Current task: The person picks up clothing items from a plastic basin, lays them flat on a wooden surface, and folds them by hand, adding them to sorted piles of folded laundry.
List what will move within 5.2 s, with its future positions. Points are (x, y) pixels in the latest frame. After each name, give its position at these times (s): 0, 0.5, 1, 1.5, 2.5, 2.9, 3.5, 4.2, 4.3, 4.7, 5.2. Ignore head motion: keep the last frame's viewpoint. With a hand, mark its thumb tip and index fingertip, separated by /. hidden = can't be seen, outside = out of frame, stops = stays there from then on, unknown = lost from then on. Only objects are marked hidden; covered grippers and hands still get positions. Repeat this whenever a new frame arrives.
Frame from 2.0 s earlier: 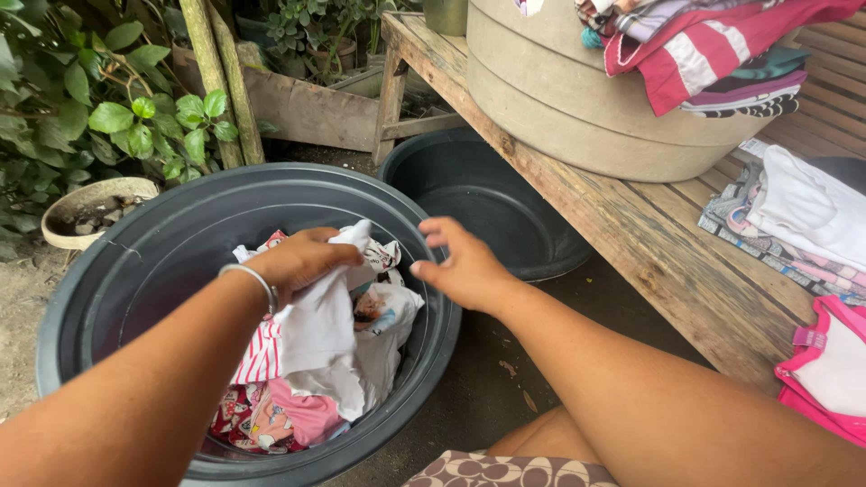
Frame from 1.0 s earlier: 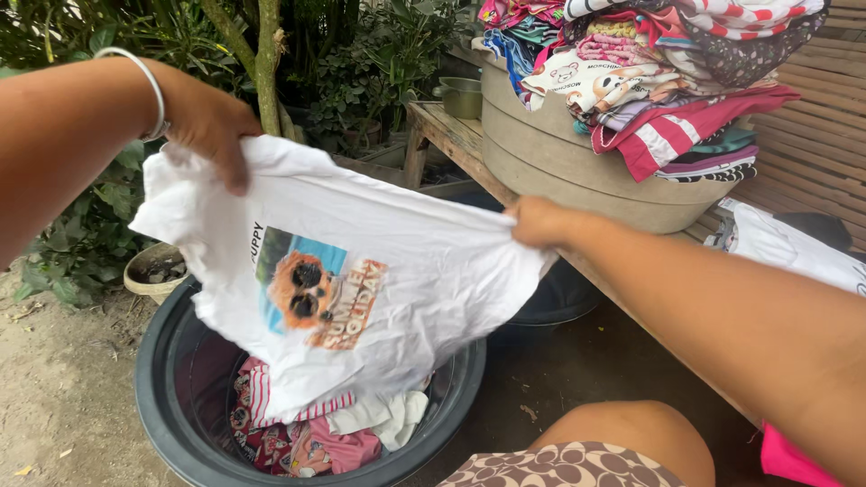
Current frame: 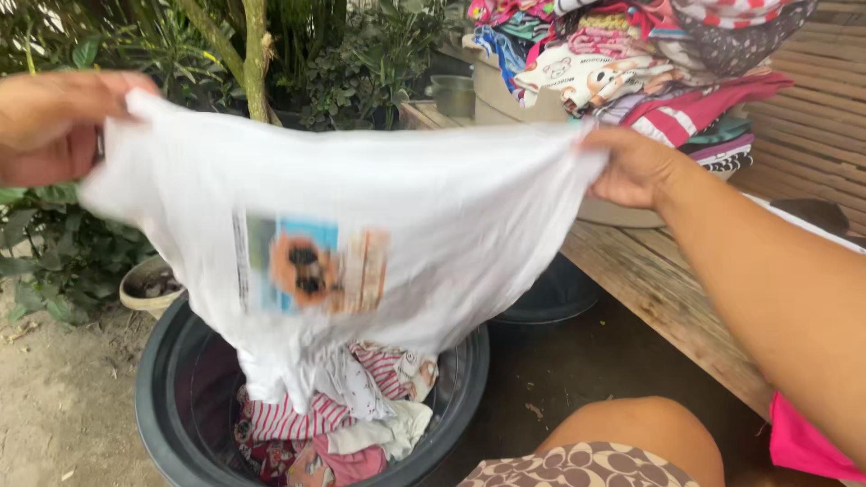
white puppy-print T-shirt: (352, 243) (392, 211) (475, 191) outside outside outside outside outside outside outside outside
left hand: (160, 140)/(171, 124) (166, 66)/(166, 85) (267, 78)/(270, 73) outside (696, 299)/(674, 270) (693, 308)/(676, 289) outside outside outside outside outside
right hand: (567, 154)/(545, 149) (604, 137)/(599, 101) (750, 123)/(737, 96) outside outside outside outside outside outside outside outside

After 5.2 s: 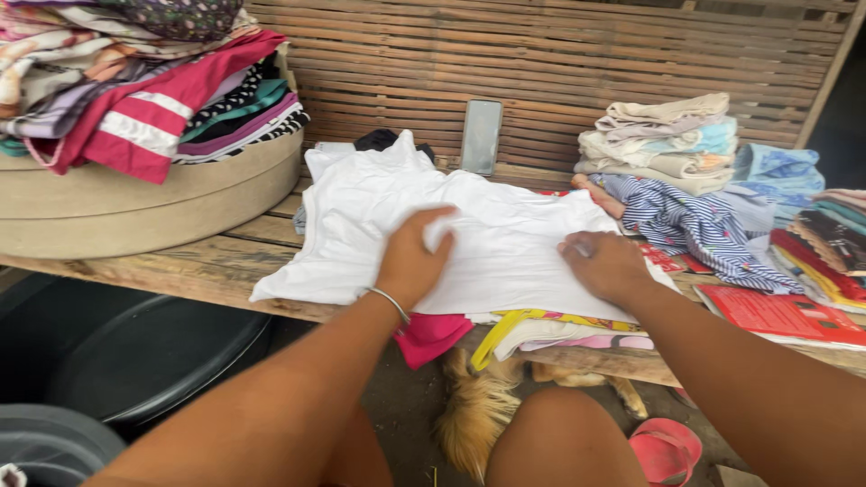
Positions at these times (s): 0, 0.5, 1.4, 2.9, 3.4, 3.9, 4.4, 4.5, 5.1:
white puppy-print T-shirt: (463, 246) (466, 237) (469, 237) (466, 243) (469, 246) (470, 251) (496, 254) stops
left hand: (450, 236)/(451, 210) (312, 212)/(308, 225) (334, 202)/(343, 236) (374, 300)/(386, 270) (381, 283)/(374, 256) (446, 234)/(437, 210) (482, 238)/(459, 207) (484, 235)/(463, 206) (478, 228)/(461, 196)
right hand: (562, 248)/(568, 240) (427, 250)/(438, 260) (425, 225)/(415, 261) (336, 294)/(364, 252) (424, 308)/(447, 256) (500, 223)/(525, 187) (556, 224)/(573, 196) (556, 216)/(576, 192) (540, 219)/(549, 189)

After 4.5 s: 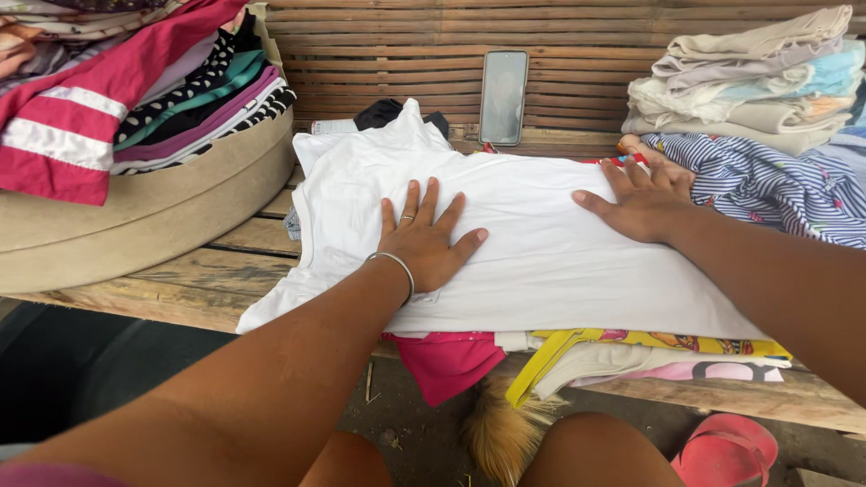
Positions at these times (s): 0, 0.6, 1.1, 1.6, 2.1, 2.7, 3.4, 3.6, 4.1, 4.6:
white puppy-print T-shirt: (503, 248) (504, 251) (500, 252) (498, 250) (497, 265) (475, 274) (469, 274) (469, 272) (468, 273) (459, 274)
left hand: (484, 232)/(459, 194) (478, 221)/(458, 180) (343, 155)/(330, 143) (347, 134)/(341, 137) (303, 205)/(292, 163) (310, 242)/(283, 219) (311, 275)/(298, 252) (309, 275)/(296, 252) (311, 278)/(297, 254) (306, 247)/(280, 237)
right hand: (576, 196)/(601, 161) (556, 201)/(566, 161) (627, 187)/(596, 169) (639, 173)/(645, 164) (711, 229)/(691, 205) (525, 231)/(523, 221) (477, 171)/(482, 173) (449, 203)/(462, 198) (443, 132)/(452, 148) (373, 214)/(399, 208)

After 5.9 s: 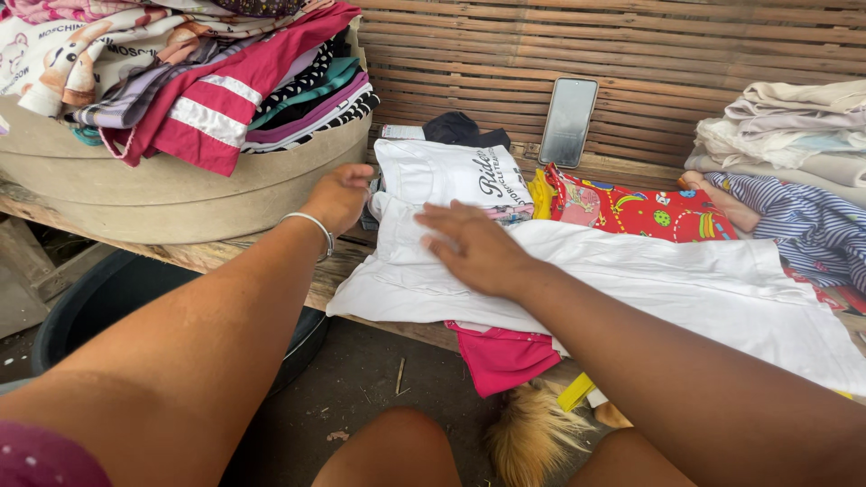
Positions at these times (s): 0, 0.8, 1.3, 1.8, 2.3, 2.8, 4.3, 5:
left hand: (367, 189)/(368, 166) (359, 194)/(350, 199) (403, 177)/(394, 200) (390, 189)/(391, 192) (396, 193)/(389, 171) (459, 245)/(469, 221) (500, 268)/(518, 260) (538, 291)/(545, 278)
right hand: (426, 246)/(414, 216) (424, 243)/(416, 228) (444, 237)/(435, 222) (412, 279)/(401, 248) (406, 284)/(393, 265) (471, 279)/(466, 251) (738, 300)/(701, 275) (695, 275)/(685, 247)

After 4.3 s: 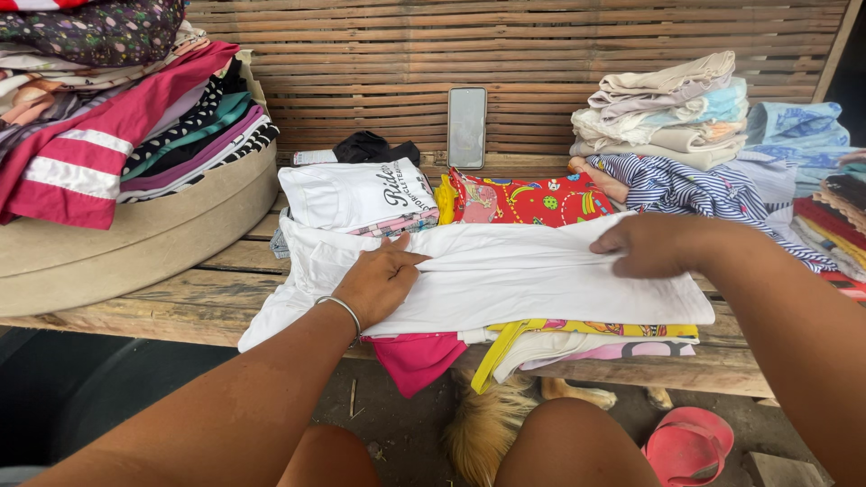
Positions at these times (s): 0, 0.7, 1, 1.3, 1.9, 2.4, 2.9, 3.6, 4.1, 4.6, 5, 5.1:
white puppy-print T-shirt: (487, 277) (483, 280) (486, 277) (492, 270) (473, 270) (414, 269) (349, 288) (345, 277) (337, 186) (507, 250) (515, 267) (521, 265)
left hand: (409, 270)/(428, 259) (440, 284)/(451, 271) (438, 282)/(448, 261) (445, 261)/(432, 224) (531, 251)/(506, 217) (305, 185)/(357, 211) (299, 251)/(300, 258) (371, 305)/(343, 257) (267, 232)/(258, 205) (405, 181)/(410, 192) (449, 251)/(428, 215) (454, 247)/(424, 206)
right hand: (616, 260)/(588, 244) (583, 245)/(576, 222) (605, 251)/(597, 222) (628, 201)/(616, 209) (591, 139)/(582, 147) (403, 148)/(403, 150) (318, 257)/(303, 234) (442, 274)/(407, 266) (402, 120)/(389, 118) (577, 215)/(571, 194) (602, 222)/(592, 219) (628, 259)/(610, 227)

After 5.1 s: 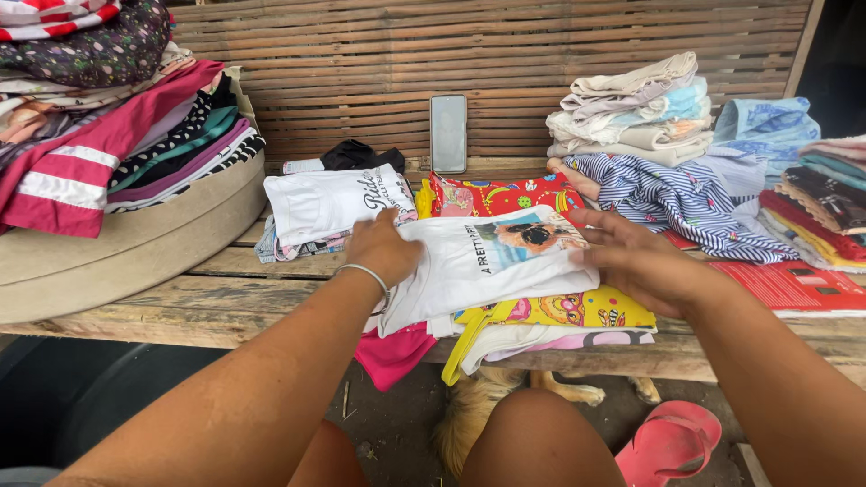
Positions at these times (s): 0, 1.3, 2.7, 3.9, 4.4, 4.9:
white puppy-print T-shirt: (487, 264) (480, 264) (488, 269) (483, 269) (478, 252) (423, 126)
left hand: (426, 249)/(397, 211) (533, 284)/(499, 233) (468, 245)/(426, 222) (446, 263)/(420, 235) (438, 263)/(428, 245) (323, 185)/(385, 195)
right hand: (582, 254)/(568, 225) (508, 244)/(533, 229) (503, 235)/(509, 251) (551, 242)/(567, 240) (508, 204)/(502, 196) (487, 48)/(467, 44)

